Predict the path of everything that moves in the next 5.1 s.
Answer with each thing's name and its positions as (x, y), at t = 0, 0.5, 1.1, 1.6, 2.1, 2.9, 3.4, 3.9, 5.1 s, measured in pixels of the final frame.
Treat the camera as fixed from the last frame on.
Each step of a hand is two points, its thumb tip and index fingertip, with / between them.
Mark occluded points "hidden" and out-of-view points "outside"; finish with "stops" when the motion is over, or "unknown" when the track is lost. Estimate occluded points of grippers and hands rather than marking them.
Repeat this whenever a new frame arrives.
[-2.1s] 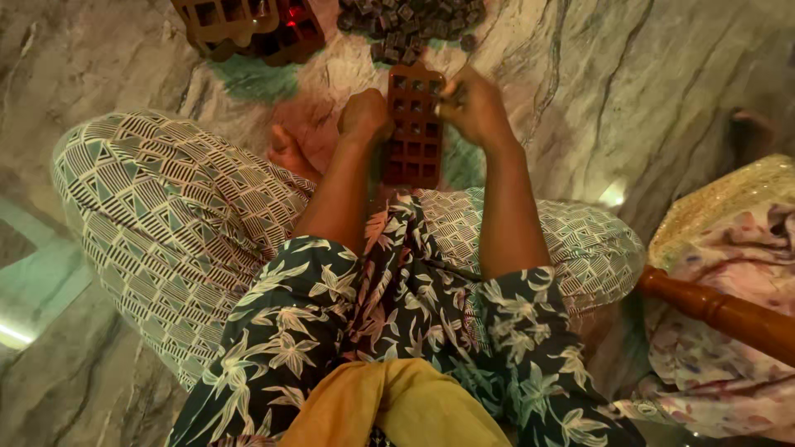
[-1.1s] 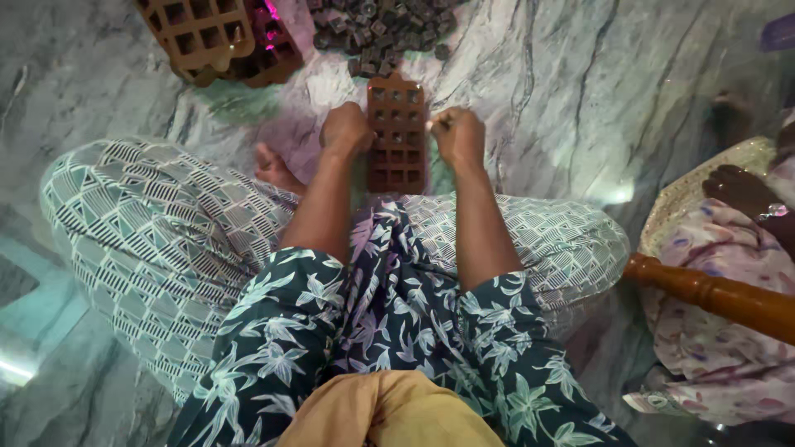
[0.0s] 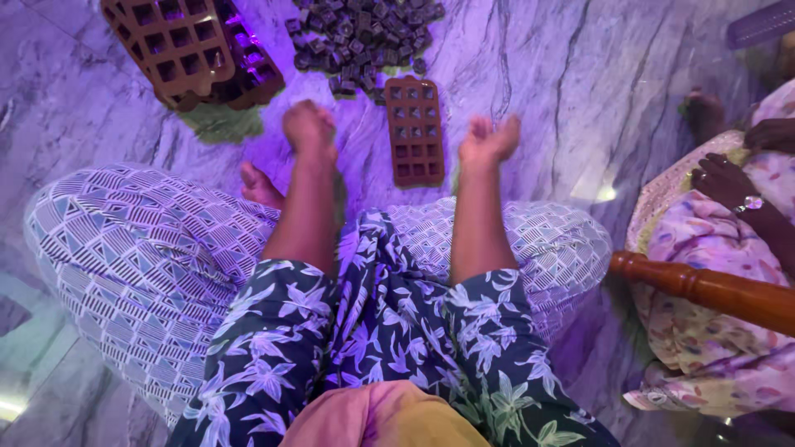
left hand: (309, 95)/(312, 95) (353, 98)/(354, 63) (370, 111)/(372, 101) (391, 131)/(388, 132) (388, 147)/(389, 133) (401, 137)/(392, 145) (397, 151)/(394, 140) (399, 147)/(391, 144) (371, 107)/(362, 86)
right hand: (520, 116)/(507, 116) (353, 204)/(360, 204) (386, 127)/(382, 130) (422, 145)/(423, 138) (422, 147)/(428, 142) (410, 148)/(415, 143) (410, 146)/(414, 148) (410, 149)/(417, 149) (460, 104)/(468, 107)

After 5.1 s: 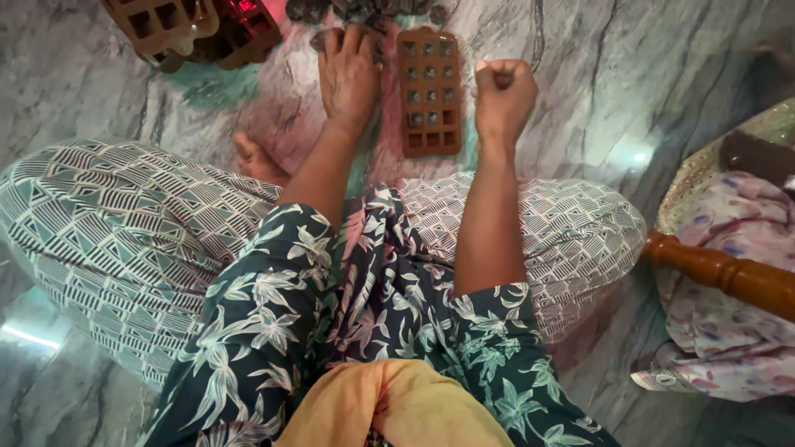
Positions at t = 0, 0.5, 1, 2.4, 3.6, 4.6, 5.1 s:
left hand: (379, 67)/(369, 42) (422, 106)/(434, 85) (417, 117)/(397, 110) (350, 56)/(343, 36) (409, 127)/(409, 118) (417, 143)/(392, 136) (415, 128)/(396, 127)
right hand: (482, 65)/(491, 69) (448, 99)/(452, 86) (456, 115)/(462, 109) (380, 97)/(417, 52) (425, 132)/(432, 139) (443, 122)/(454, 123) (422, 133)/(435, 131)

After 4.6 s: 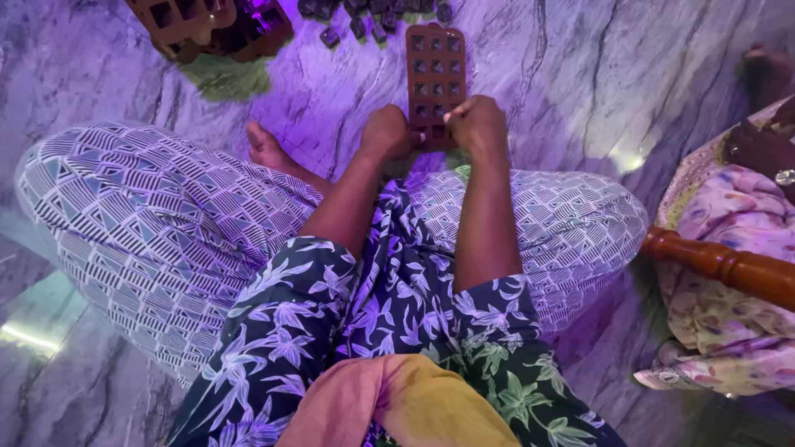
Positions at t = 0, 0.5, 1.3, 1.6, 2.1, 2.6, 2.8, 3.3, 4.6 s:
brown silicone chocolate mold: (436, 86) (436, 86) (434, 71) (434, 71) (434, 71) (434, 71) (435, 72) (435, 71) (477, 60)
small dark cube: hidden hidden hidden hidden hidden (344, 59) (344, 59) (344, 59) (372, 53)
left hand: (422, 138)/(397, 131) (420, 124)/(401, 123) (376, 50)/(374, 12) (373, 52)/(375, 38) (399, 62)/(392, 57) (418, 115)/(423, 91) (414, 100)/(415, 91) (421, 111)/(423, 99) (385, 52)/(379, 51)
right hand: (448, 117)/(459, 118) (427, 129)/(439, 126) (459, 87)/(466, 89) (456, 88)/(462, 90) (450, 85)/(456, 87) (430, 95)/(431, 86) (448, 99)/(451, 95) (442, 116)/(447, 112) (502, 79)/(512, 78)

